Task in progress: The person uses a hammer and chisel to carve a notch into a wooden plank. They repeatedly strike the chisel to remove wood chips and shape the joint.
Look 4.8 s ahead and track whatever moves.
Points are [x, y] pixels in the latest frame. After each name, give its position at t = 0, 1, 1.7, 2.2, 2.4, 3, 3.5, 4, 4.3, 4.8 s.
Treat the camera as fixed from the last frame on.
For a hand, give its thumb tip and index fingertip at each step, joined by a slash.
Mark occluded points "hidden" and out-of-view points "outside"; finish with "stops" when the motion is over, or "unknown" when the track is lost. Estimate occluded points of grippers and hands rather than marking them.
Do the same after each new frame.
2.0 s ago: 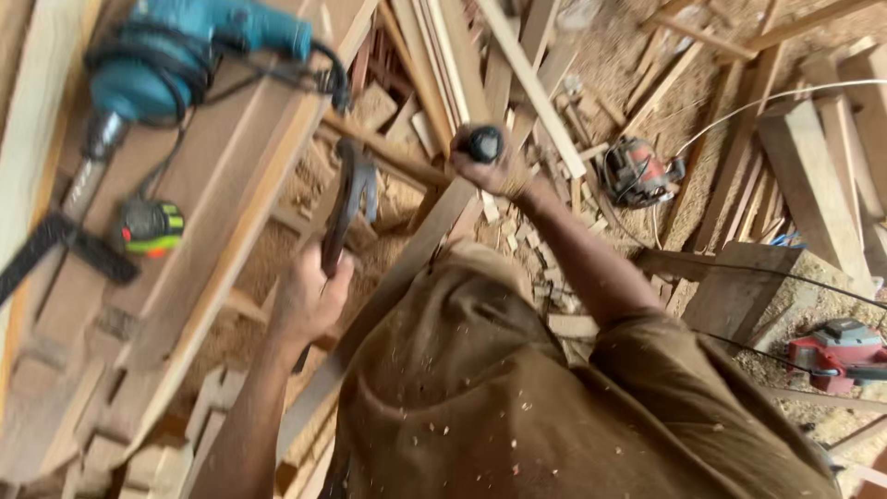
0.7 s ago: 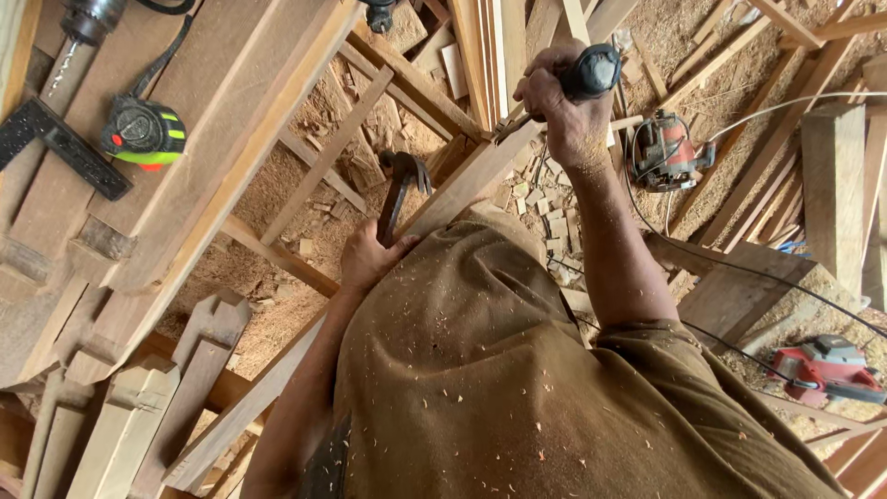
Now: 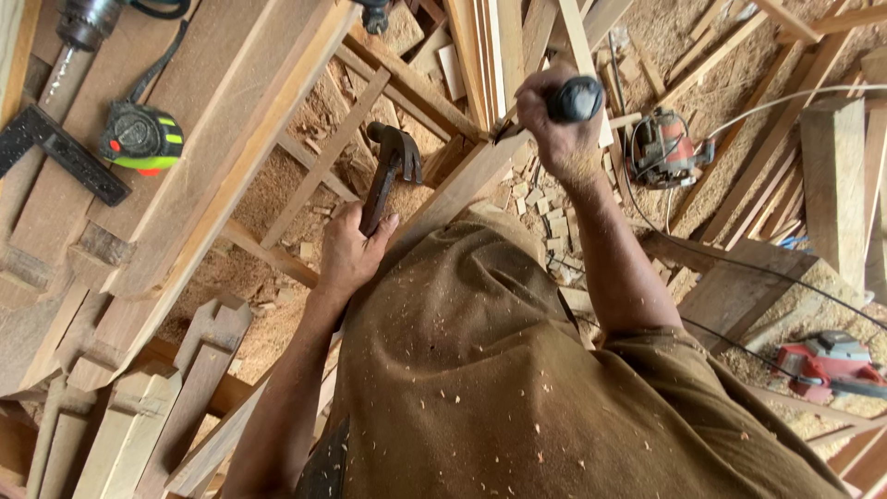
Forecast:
claw hammer: [380, 191] [495, 174] [412, 141] [382, 218] [388, 221] [307, 264] [310, 416] [319, 448] [319, 448] [312, 467]
black-handled chisel: [557, 105] [530, 133] [527, 140] [587, 85] [475, 182] [367, 174] [270, 276] [282, 280] [307, 279] [245, 335]
long notched wooden plank: [413, 233] [413, 233] [413, 233] [413, 233] [404, 242] [335, 291] [303, 303] [299, 331] [300, 355] [261, 435]
left hand: [396, 220]/[376, 223] [471, 202]/[452, 176] [404, 178]/[385, 168] [401, 236]/[378, 248] [407, 237]/[387, 231] [334, 281]/[317, 290] [321, 406]/[333, 407] [324, 439]/[341, 430] [320, 441]/[337, 431] [315, 459]/[336, 449]
right hand: [521, 89]/[523, 89] [495, 145]/[495, 131] [504, 167]/[505, 149] [558, 89]/[556, 85] [473, 181]/[456, 163] [368, 201]/[352, 181] [309, 323]/[282, 296] [313, 316]/[301, 294] [341, 307]/[323, 291] [269, 355]/[266, 333]

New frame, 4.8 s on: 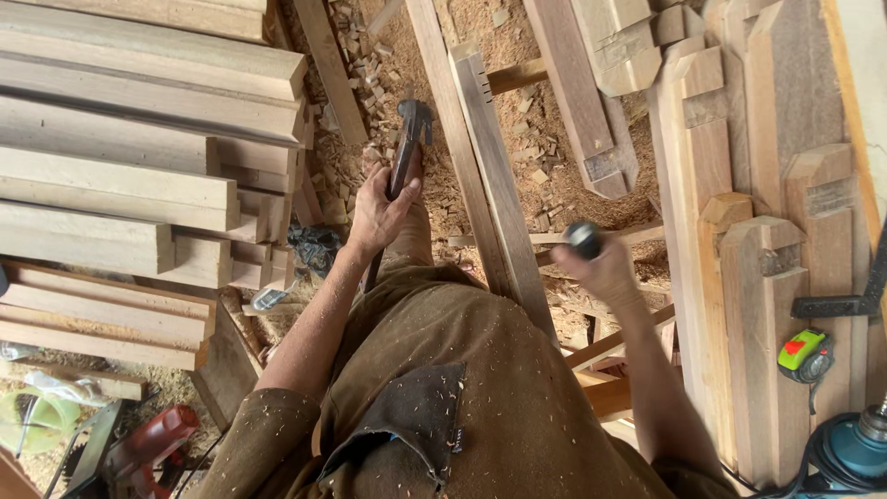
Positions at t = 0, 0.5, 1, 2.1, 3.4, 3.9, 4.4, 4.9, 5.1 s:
claw hammer: [403, 159] [368, 149] [364, 139] [461, 18] [386, 30] [384, 55] [406, 57] [452, 52] [416, 41]
black-handled chisel: [583, 244] [558, 42] [531, 37] [514, 20] [545, 36] [517, 47] [519, 42] [490, 53] [513, 48]
left hand: [417, 182]/[401, 190] [389, 170]/[373, 184] [390, 161]/[372, 176] [441, 22]/outside [393, 50]/outside [393, 77]/[398, 43] [411, 71]/[425, 24] [402, 80]/[418, 33] [425, 28]/[438, 12]
right hand: [553, 248]/[563, 244] [535, 20]/[538, 19] [512, 22]/[510, 22] [475, 29]/[474, 18] [516, 27]/[519, 14] [496, 37]/[492, 38] [491, 43]/[487, 48] [464, 51]/[476, 59] [482, 45]/[489, 47]

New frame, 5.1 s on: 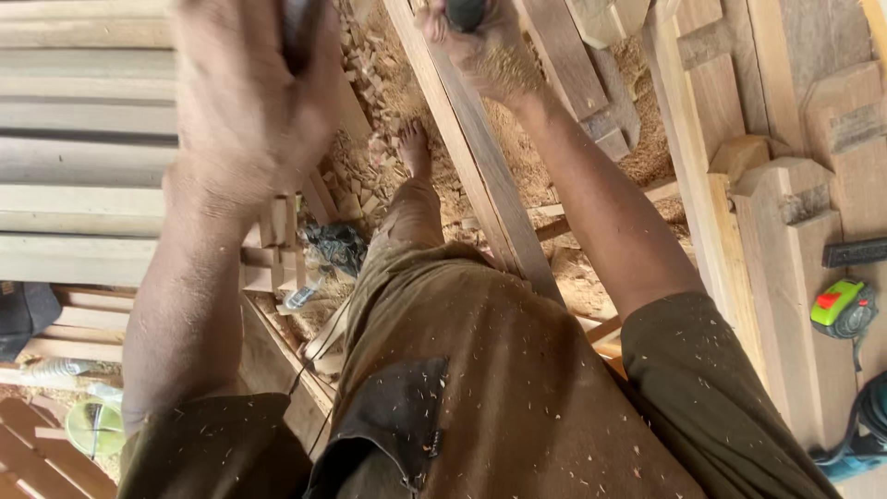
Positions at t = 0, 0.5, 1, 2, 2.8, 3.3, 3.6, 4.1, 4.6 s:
claw hammer: [301, 28] [343, 35] [334, 48] [346, 56] [394, 23] [397, 50] [377, 53] [364, 58] [375, 55]
black-handled chisel: [464, 14] [481, 9] [479, 29] [467, 33] [457, 16] [459, 43] [531, 25] [504, 40] [494, 27]
left hand: [311, 11]/outside [329, 64]/[330, 65] [325, 85]/[321, 91] [345, 91]/[336, 77] [332, 48]/[335, 31] [342, 87]/[348, 59] [339, 95]/[341, 83] [344, 102]/[335, 81] [353, 92]/[343, 82]
right hand: [428, 16]/[440, 17] outside/[456, 1] [469, 7]/outside outside/[449, 17] [416, 20]/[422, 15] [421, 54]/[429, 30] [484, 16]/[485, 15] [464, 40]/[479, 42] [444, 55]/[444, 45]

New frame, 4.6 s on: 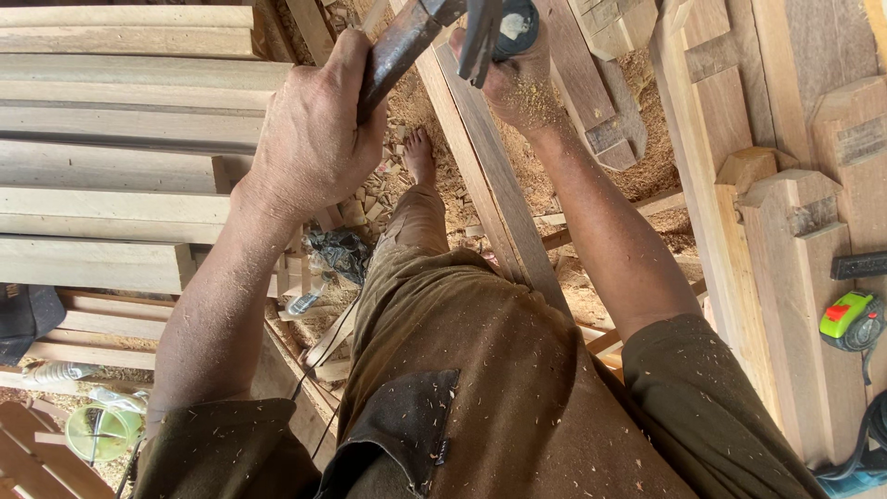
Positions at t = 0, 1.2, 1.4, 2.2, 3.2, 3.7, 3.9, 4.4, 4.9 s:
claw hammer: [395, 53] [397, 44] [334, 33] [394, 28] [491, 77] [523, 168] [534, 198] [557, 261] [517, 284]
black-handled chisel: [510, 30] [465, 39] [465, 38] [467, 31] [552, 100] [504, 211] [520, 231] [558, 280] [524, 304]
long notched wooden plank: [513, 215] [513, 215] [513, 215] [513, 215] [513, 215] [524, 312] [532, 308] [511, 251] [497, 259]
left hand: [372, 90]/[363, 79] [346, 73]/[357, 58] [328, 48]/outside [336, 72]/[340, 65] [505, 155]/[479, 101] [535, 242]/[532, 205] unknown
right hand: [459, 57]/[460, 48] [433, 35]/[440, 6] [453, 26]/outside [443, 39]/[437, 26] [545, 81]/[502, 84] [522, 347]/[558, 321] [522, 346]/[550, 324] [540, 344]/[569, 327] [605, 449]/[645, 461]

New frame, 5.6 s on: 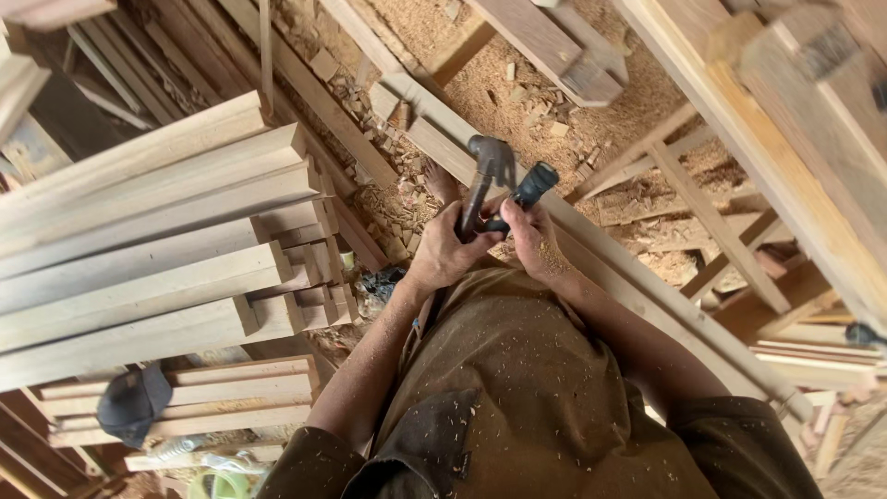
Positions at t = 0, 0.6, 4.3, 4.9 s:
claw hammer: [475, 198] [419, 99] [293, 102] [311, 98]
black-handled chisel: [518, 202] [544, 124] [407, 86] [415, 89]
left hand: [491, 239]/[476, 223] [426, 125]/[404, 119] [286, 98]/[301, 100] [303, 98]/[314, 86]
right hand: [508, 200]/[499, 203] [547, 97]/[540, 106] [359, 80]/[392, 91] [369, 84]/[389, 98]

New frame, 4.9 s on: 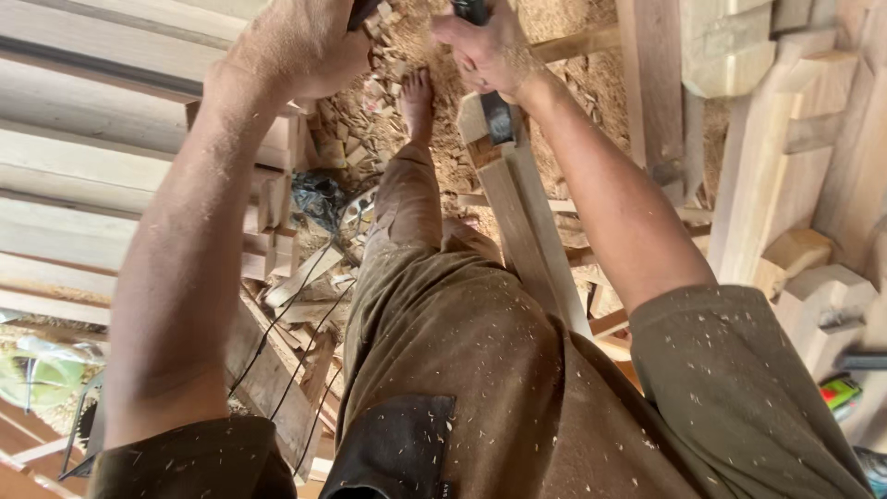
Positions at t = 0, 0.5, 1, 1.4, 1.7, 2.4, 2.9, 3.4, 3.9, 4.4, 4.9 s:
claw hammer: [360, 14] [284, 143] [278, 144] [296, 150] [272, 151] [304, 168] [291, 144] [337, 163] [416, 97] [449, 204] [488, 254]
black-handled chisel: [486, 67] [497, 72] [483, 90] [474, 84] [468, 87] [482, 100] [516, 90] [512, 103] [583, 173] [572, 198] [574, 204]
left hand: [352, 13]/outside [332, 20]/[348, 23] [325, 29]/[339, 42] [337, 47]/[354, 48] [311, 35]/[329, 33] [332, 75]/[343, 41] [334, 9]/[339, 29] [389, 60]/[409, 45] [404, 134]/[401, 127] [443, 235]/[431, 232] [481, 286]/[465, 273]
right hand: [438, 27]/[447, 49] [454, 75]/[466, 82] [438, 50]/[436, 48] [422, 56]/[435, 73] [418, 66]/[431, 85] [441, 122]/[454, 127] [470, 64]/[465, 54] [470, 83]/[475, 94] [543, 178]/[545, 170] [539, 204]/[537, 197] [532, 219]/[532, 208]

